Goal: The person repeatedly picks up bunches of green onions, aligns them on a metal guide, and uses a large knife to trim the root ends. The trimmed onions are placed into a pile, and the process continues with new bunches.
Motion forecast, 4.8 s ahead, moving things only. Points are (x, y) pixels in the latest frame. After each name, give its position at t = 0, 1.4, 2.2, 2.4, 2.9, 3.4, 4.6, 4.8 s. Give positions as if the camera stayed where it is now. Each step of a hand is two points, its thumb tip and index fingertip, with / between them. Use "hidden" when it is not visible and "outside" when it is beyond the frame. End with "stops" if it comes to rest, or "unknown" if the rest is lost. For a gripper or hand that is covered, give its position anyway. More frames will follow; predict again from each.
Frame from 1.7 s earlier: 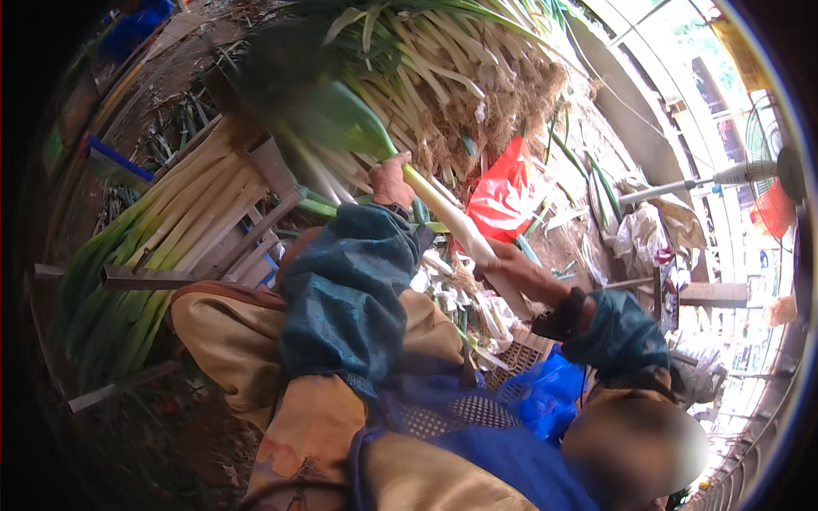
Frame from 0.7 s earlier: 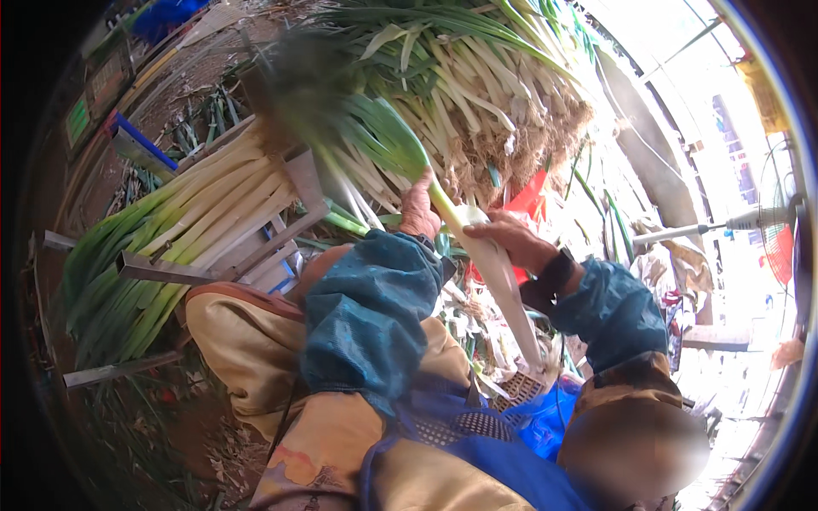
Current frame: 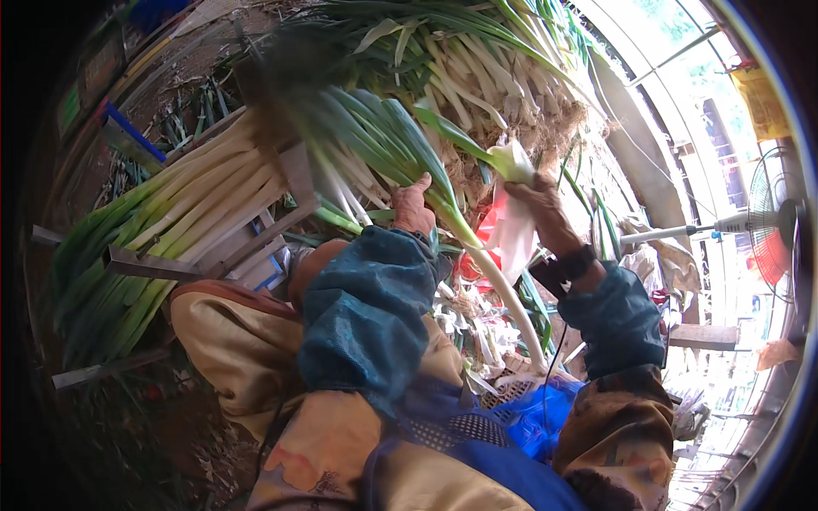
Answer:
long thick green onion: (454, 220) (435, 182) (442, 187) (441, 186) (449, 189) (455, 192) (436, 162) (386, 132)
left hand: (424, 171)/(422, 168) (422, 136)/(417, 133) (435, 134)/(441, 137) (434, 135)/(441, 140) (445, 138)/(451, 142) (448, 138)/(464, 145) (391, 91)/(427, 101) (320, 74)/(361, 72)
right hand: (503, 189)/(501, 177) (519, 378)/(523, 371) (450, 234)/(457, 226) (454, 235)/(456, 231) (458, 230)/(462, 232) (469, 214)/(465, 215) (486, 302)/(473, 291) (501, 315)/(492, 313)

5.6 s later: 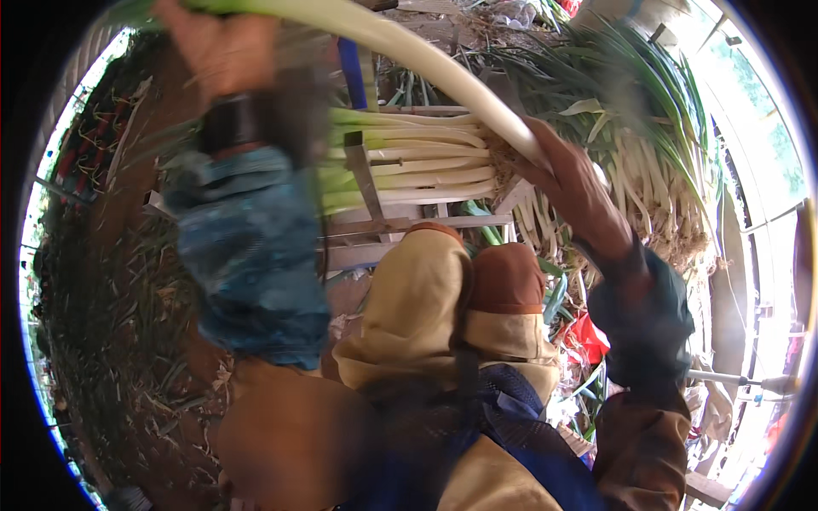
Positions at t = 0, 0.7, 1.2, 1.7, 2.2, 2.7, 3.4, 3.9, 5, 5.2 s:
long thick green onion: (351, 22) (358, 199) stops
small bunch of green onions: (502, 207) (502, 207) (502, 207) (502, 207) (505, 189) (486, 170) (544, 196) (570, 219) (633, 131) outside
left hand: outside (336, 212)/(332, 192) (319, 206)/(318, 187) (300, 212)/(295, 190) (296, 209)/(295, 191) (309, 207)/(310, 191) (404, 216)/(412, 214) (603, 255)/(601, 256) (623, 48)/(624, 37) unknown
right hand: (520, 173)/(518, 124) (480, 190)/(469, 181) (560, 204)/(562, 195) (527, 321)/(533, 318) (541, 257)/(542, 260) (494, 249)/(513, 230) (587, 264)/(576, 265) (631, 315)/(614, 310) (631, 365)/(656, 318) (609, 212)/(618, 142)

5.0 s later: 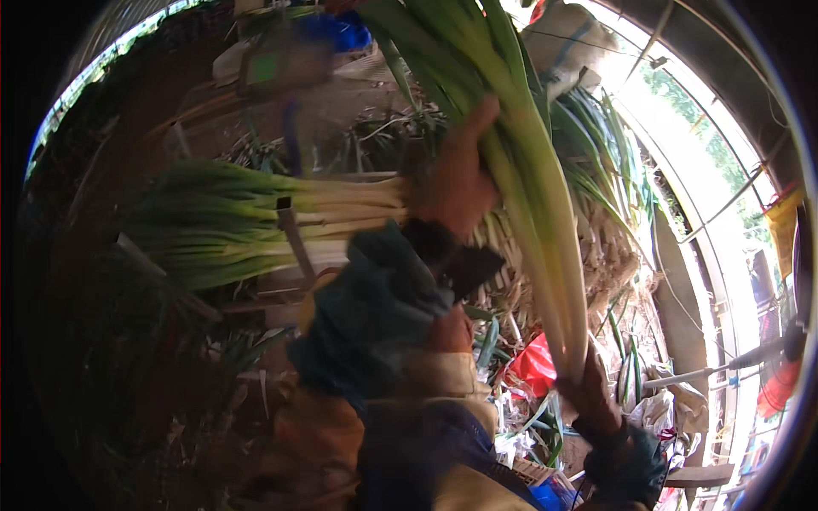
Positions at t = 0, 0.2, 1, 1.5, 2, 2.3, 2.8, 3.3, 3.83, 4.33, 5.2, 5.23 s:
small bunch of green onions: (527, 172) (364, 80) (296, 209) (287, 207) (286, 218) (290, 214) (290, 220) (298, 206) (282, 215) (286, 212) (276, 215) (277, 215)
left hand: (492, 104)/(500, 93) (158, 13)/outside (273, 200)/(266, 184) (248, 189)/(258, 170) (257, 182)/(257, 168) (264, 184)/(266, 165) (259, 201)/(266, 185) (280, 187)/(272, 174) (257, 174)/(246, 171) (162, 177)/(156, 170) (208, 168)/(199, 168) (212, 169)/(203, 164)
right hand: (558, 378)/(574, 331) (499, 244)/(499, 184) (386, 201)/(371, 186) (365, 174)/(357, 161) (391, 187)/(389, 188) (374, 186)/(370, 178) (378, 196)/(375, 185) (372, 175)/(371, 172) (334, 199)/(338, 188) stops

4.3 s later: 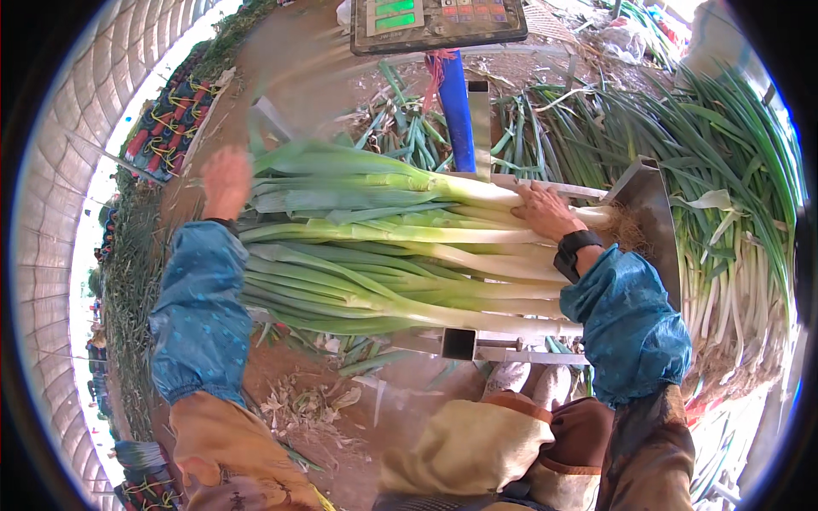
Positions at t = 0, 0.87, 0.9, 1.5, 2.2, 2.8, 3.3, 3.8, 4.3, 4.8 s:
small bunch of green onions: (435, 195) (425, 196) (426, 196) (425, 193) (433, 197) (443, 201) (446, 172) (447, 192) (462, 190) (454, 188)
left hand: (248, 169)/(238, 160) (315, 156)/(302, 153) (321, 157)/(308, 149) (216, 190)/(211, 193) (363, 231)/(361, 205) (405, 212)/(405, 196) (400, 161)/(401, 138) (414, 191)/(412, 171) (431, 187)/(456, 166) (454, 214)/(443, 167)
right hand: (509, 211)/(509, 186) (503, 211)/(506, 191) (506, 210)/(509, 191) (507, 211)/(506, 186) (511, 212)/(512, 184) (547, 237)/(552, 227) (567, 200)/(570, 189) (560, 211)/(563, 201) (570, 210)/(569, 198) (527, 218)/(531, 195)

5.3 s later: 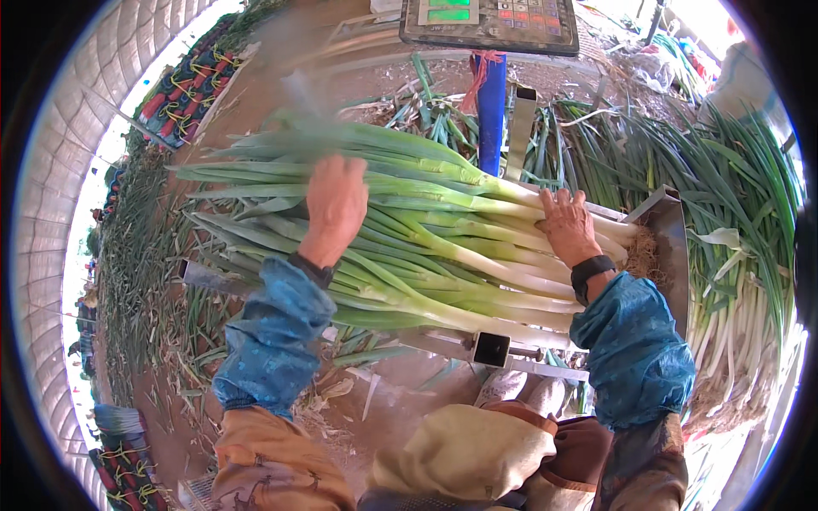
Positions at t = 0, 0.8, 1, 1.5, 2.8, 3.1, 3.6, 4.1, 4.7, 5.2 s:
thin green onion leaf: hidden hidden hidden (320, 188) (312, 200) (318, 184) (223, 235) hidden hidden hidden
bunch of green onions with roots: hidden hidden hidden hidden hidden hidden hidden (665, 367) (665, 367) (682, 303)
left hand: (366, 191)/(362, 167) (344, 214)/(353, 203) (336, 206)/(344, 197) (354, 229)/(354, 210) (316, 245)/(311, 241) (321, 204)/(304, 196) (155, 327)/(156, 318) (322, 392)/(322, 389) (461, 445)/(464, 422) (448, 423)/(469, 401)
right hand: (542, 225)/(547, 194) (542, 224)/(546, 193) (541, 223)/(545, 192) (542, 221)/(546, 191) (541, 220)/(547, 194) (543, 220)/(548, 194) (560, 221)/(563, 194) (703, 289)/(709, 271) (615, 350)/(624, 340) (608, 332)/(618, 330)

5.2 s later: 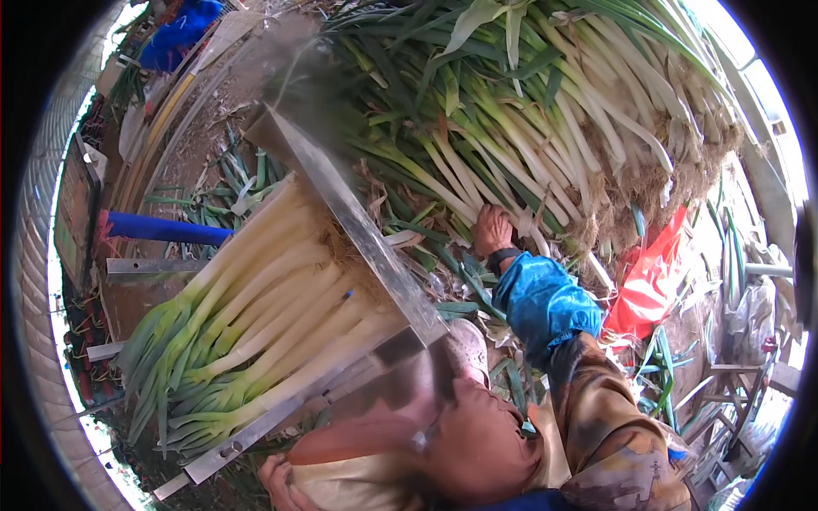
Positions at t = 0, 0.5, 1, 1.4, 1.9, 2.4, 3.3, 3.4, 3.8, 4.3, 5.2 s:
bunch of green onions with roots: (441, 172) (436, 174) (445, 181) (427, 199) (431, 232) (466, 265) (458, 247) (460, 246) (441, 239) (437, 225) (437, 252)
left hand: (302, 485)/(294, 466) (295, 476)/(286, 456) (372, 469)/(372, 436) (522, 262)/(532, 264) (491, 266)/(508, 268) (517, 273)/(521, 272) (508, 295)/(511, 285) (511, 289)/(511, 279) (501, 279)/(506, 271) (509, 309)/(517, 302) (503, 305)/(516, 302)
right hand: (479, 225)/(488, 213) (483, 227)/(489, 209) (470, 229)/(482, 202) (490, 235)/(478, 224) (522, 268)/(519, 251) (557, 387)/(556, 362) (532, 333)/(531, 290) (535, 330)/(536, 288) (520, 325)/(519, 283) (525, 300)/(515, 276) (514, 283)/(508, 283)

